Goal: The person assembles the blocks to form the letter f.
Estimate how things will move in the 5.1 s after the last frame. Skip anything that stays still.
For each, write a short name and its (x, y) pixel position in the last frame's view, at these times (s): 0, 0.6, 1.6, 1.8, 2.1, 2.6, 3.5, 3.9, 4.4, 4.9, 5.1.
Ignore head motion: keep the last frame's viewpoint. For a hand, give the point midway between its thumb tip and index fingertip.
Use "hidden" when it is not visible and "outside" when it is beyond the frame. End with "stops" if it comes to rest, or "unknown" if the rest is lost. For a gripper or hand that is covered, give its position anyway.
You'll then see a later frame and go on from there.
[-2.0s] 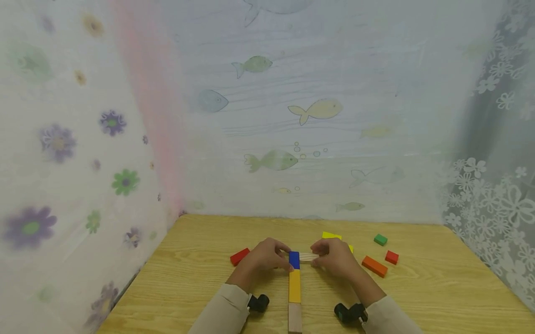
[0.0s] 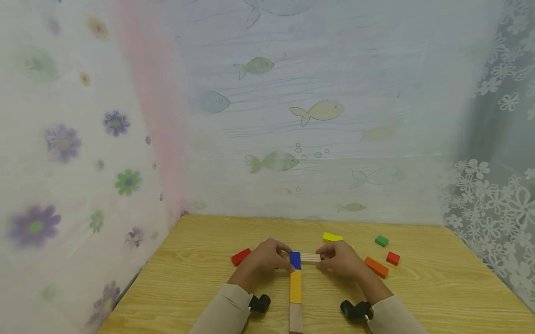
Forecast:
long red block: (242, 256) (242, 256) (242, 256) (242, 256) (242, 256) (242, 256) (243, 256) (246, 255) (254, 253) (261, 253) (264, 254)
left hand: (292, 262) (290, 262) (270, 251) (256, 249) (243, 250) (237, 255) (236, 261) (239, 260) (247, 257) (254, 256) (257, 257)

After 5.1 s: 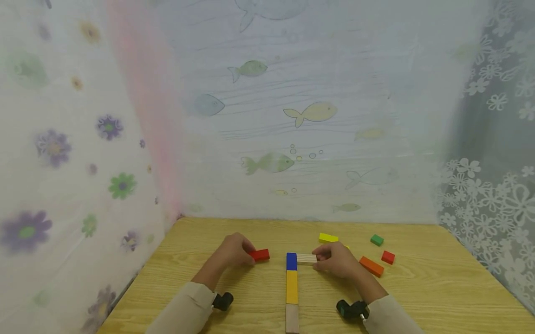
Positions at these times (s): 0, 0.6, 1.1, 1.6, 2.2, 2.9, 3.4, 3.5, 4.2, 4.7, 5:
long red block: (260, 255) (266, 257) (273, 257) (276, 259) stops
left hand: (253, 258) (260, 258) (265, 258) (269, 260) stops

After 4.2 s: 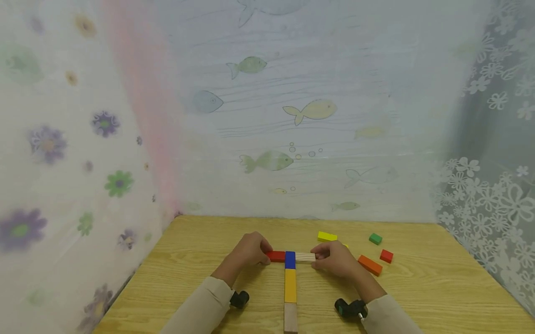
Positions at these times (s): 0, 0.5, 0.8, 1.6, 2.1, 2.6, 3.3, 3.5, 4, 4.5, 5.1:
right hand: (309, 259) (309, 260) (309, 260) (309, 259) (309, 258) (309, 249) (318, 237) (320, 236) (325, 239) stops

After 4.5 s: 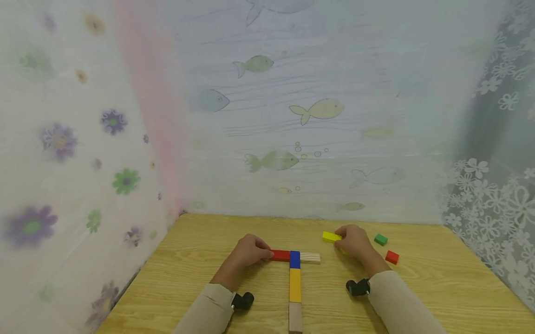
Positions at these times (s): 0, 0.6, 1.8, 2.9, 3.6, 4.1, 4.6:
long bright yellow block: (332, 238) (328, 237) (313, 242) (313, 241) (305, 236) (299, 238) (295, 241)
right hand: (333, 239) (329, 239) (313, 241) (314, 249) (305, 237) (298, 239) (294, 241)

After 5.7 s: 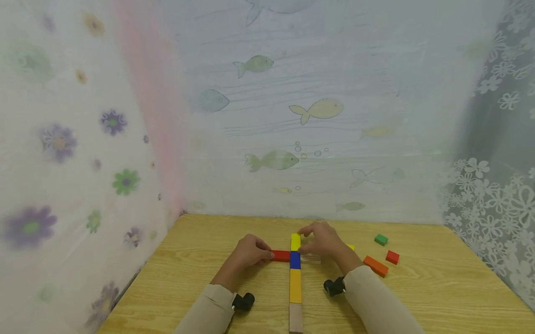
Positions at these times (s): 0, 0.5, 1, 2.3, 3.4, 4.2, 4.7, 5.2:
right hand: (294, 243) (294, 244) (294, 244) (293, 244) (310, 230) (349, 242) (355, 250) (366, 254)

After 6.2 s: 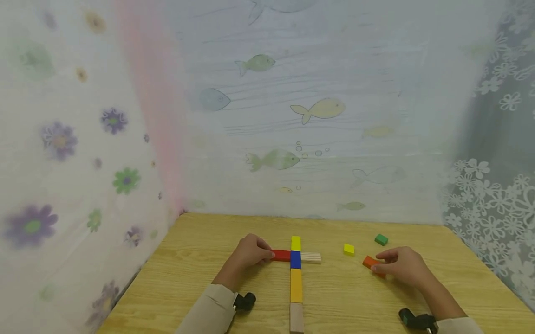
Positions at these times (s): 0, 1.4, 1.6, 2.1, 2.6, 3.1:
long orange block: (374, 265) (375, 261) (372, 257) (362, 246) (352, 239) (338, 237)
right hand: (371, 262) (370, 259) (367, 256) (357, 247) (347, 240) (333, 238)

